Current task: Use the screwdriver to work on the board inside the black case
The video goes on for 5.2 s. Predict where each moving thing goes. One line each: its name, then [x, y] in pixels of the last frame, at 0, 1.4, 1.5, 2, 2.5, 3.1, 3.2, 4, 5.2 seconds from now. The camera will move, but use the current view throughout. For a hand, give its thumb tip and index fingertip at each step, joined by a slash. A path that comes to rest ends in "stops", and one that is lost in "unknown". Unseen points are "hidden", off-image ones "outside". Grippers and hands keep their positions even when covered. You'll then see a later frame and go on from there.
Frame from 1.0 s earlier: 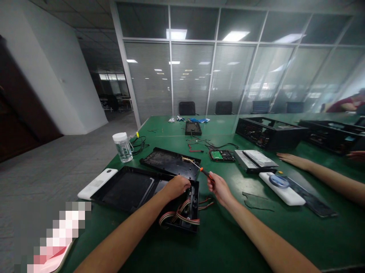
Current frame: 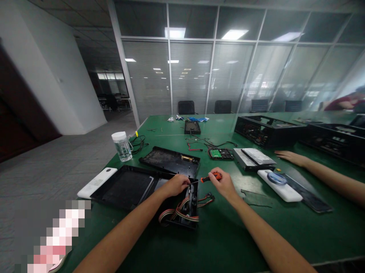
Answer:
orange and black screwdriver: [204, 180] [194, 174] [194, 175] [194, 175] [195, 175] [194, 176] [195, 176] [207, 181] hidden
black panel with small gold board: [171, 162] [171, 162] [171, 162] [171, 162] [171, 162] [171, 162] [171, 162] [171, 162] [163, 176]
left hand: [188, 187]/[191, 187] [186, 186]/[190, 187] [186, 186]/[190, 187] [186, 186]/[189, 187] [187, 186]/[189, 187] [186, 186]/[189, 187] [186, 186]/[189, 188] [169, 191]/[168, 189] [160, 197]/[163, 200]
right hand: [210, 175]/[211, 177] [193, 164]/[200, 167] [193, 164]/[200, 166] [193, 164]/[202, 167] [194, 164]/[201, 166] [193, 166]/[198, 167] [193, 166]/[201, 169] [204, 189]/[203, 186] unknown

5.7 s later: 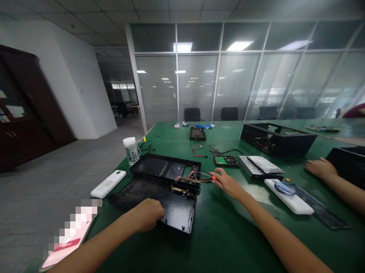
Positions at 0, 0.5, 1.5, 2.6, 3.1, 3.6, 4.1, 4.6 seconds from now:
orange and black screwdriver: [214, 178] [207, 183] [208, 181] [217, 182] [211, 185] [206, 187] [201, 188] [194, 184]
left hand: [154, 223]/[157, 225] [184, 195]/[184, 197] [186, 193]/[188, 196] unknown
right hand: [215, 181]/[211, 174] [207, 187]/[205, 186] [208, 185]/[208, 185] [226, 168]/[223, 172] [218, 175]/[217, 178] [213, 179]/[212, 181] [202, 180]/[207, 182] [192, 175]/[196, 174]

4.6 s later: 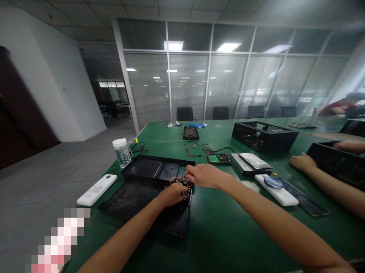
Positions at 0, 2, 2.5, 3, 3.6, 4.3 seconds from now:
orange and black screwdriver: [189, 184] hidden [204, 243] [208, 208] [212, 182] [203, 202]
black case panel with ribbon cables: [159, 170] [159, 169] [162, 164] [160, 195] [146, 201] [144, 198]
black panel with small gold board: [148, 206] [154, 207] [164, 205] [165, 186] [167, 168] [167, 168]
left hand: [186, 198]/[188, 196] [162, 179]/[168, 173] [166, 182]/[168, 180] [152, 223]/[151, 224] [156, 216]/[156, 210] [167, 184]/[170, 185]
right hand: [186, 175]/[191, 175] [190, 262]/[188, 245] [206, 236]/[204, 236] unknown

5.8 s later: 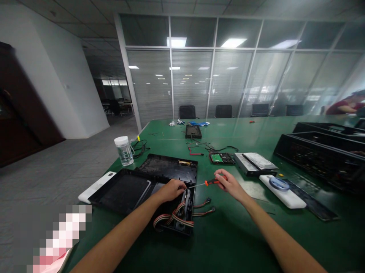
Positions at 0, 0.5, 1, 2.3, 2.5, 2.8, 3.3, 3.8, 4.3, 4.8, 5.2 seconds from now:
orange and black screwdriver: [206, 184] [202, 185] [199, 186] [196, 184] [196, 183] [191, 179] [188, 179] [203, 176] [227, 169] [216, 271] [208, 240]
black case panel with ribbon cables: [144, 196] [144, 196] [144, 196] [144, 196] [144, 196] [144, 196] [144, 196] [144, 196] [144, 196] [161, 211] [163, 200]
black panel with small gold board: [168, 167] [168, 167] [168, 167] [168, 167] [168, 167] [168, 167] [168, 167] [168, 167] [168, 167] [167, 169] [166, 160]
left hand: [184, 191]/[186, 191] [183, 191]/[186, 191] [184, 192]/[186, 192] [184, 192]/[188, 192] [184, 192]/[188, 192] [184, 191]/[187, 193] [184, 191]/[186, 193] [183, 192]/[186, 191] [168, 190]/[169, 190] [167, 181]/[171, 177] [172, 174]/[172, 173]
right hand: [216, 176]/[214, 177] [211, 180]/[209, 183] [207, 183]/[205, 185] [201, 179]/[201, 180] [200, 178]/[201, 179] [191, 172]/[195, 170] [183, 170]/[190, 169] [214, 166]/[212, 171] [218, 170]/[217, 176] [215, 259]/[210, 256] [213, 239]/[208, 234]

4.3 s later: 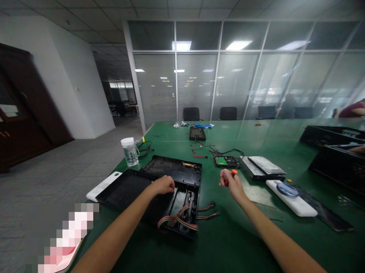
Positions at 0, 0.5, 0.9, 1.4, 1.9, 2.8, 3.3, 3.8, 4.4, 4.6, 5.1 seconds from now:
orange and black screwdriver: [233, 174] outside [213, 246] [217, 212] [219, 190] [216, 193] [218, 183] [212, 174] [209, 191] [208, 192] [199, 189]
black case panel with ribbon cables: [149, 198] [166, 213] [168, 202] [168, 165] [167, 168] stops
black panel with small gold board: [173, 168] [172, 171] [171, 162] [164, 196] [155, 206] [153, 201] stops
left hand: [173, 192]/[174, 192] [171, 183]/[175, 180] [177, 176]/[177, 176] [162, 220]/[161, 224] [150, 228]/[153, 227] [190, 200]/[189, 203] [191, 200]/[191, 202] [190, 200]/[191, 203] [189, 200]/[190, 196] stops
right hand: [224, 174]/[222, 180] [220, 266]/[215, 262] [218, 244]/[213, 238] [195, 193]/[186, 189] [222, 190]/[216, 185] [215, 191]/[212, 190] [216, 186]/[217, 188] [225, 178]/[224, 177] [219, 184]/[217, 186] [218, 184]/[216, 187] [203, 181]/[208, 182]

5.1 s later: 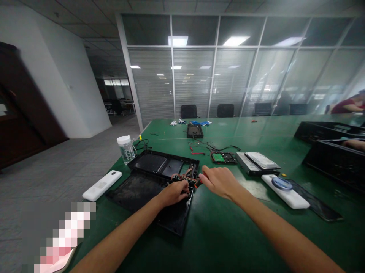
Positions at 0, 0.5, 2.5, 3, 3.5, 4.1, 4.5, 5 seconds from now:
orange and black screwdriver: [197, 184] [194, 183] [201, 225] [210, 197] [217, 178] [201, 188] [202, 187] [207, 175]
black case panel with ribbon cables: [164, 165] [164, 165] [163, 162] [161, 199] [155, 201] [152, 197] stops
black panel with small gold board: [151, 198] [151, 198] [168, 194] [173, 167] stops
left hand: [187, 196]/[188, 191] [187, 196]/[187, 192] [165, 180]/[167, 177] [151, 226]/[154, 232] [157, 219]/[166, 211] [175, 184]/[177, 185] [174, 184]/[178, 178] [192, 193]/[194, 195]
right hand: [200, 177]/[205, 178] [191, 173]/[200, 173] [202, 220]/[202, 220] [207, 186]/[203, 180] [214, 178]/[212, 178] [199, 193]/[197, 190] [199, 191]/[199, 193] [211, 183]/[210, 176]

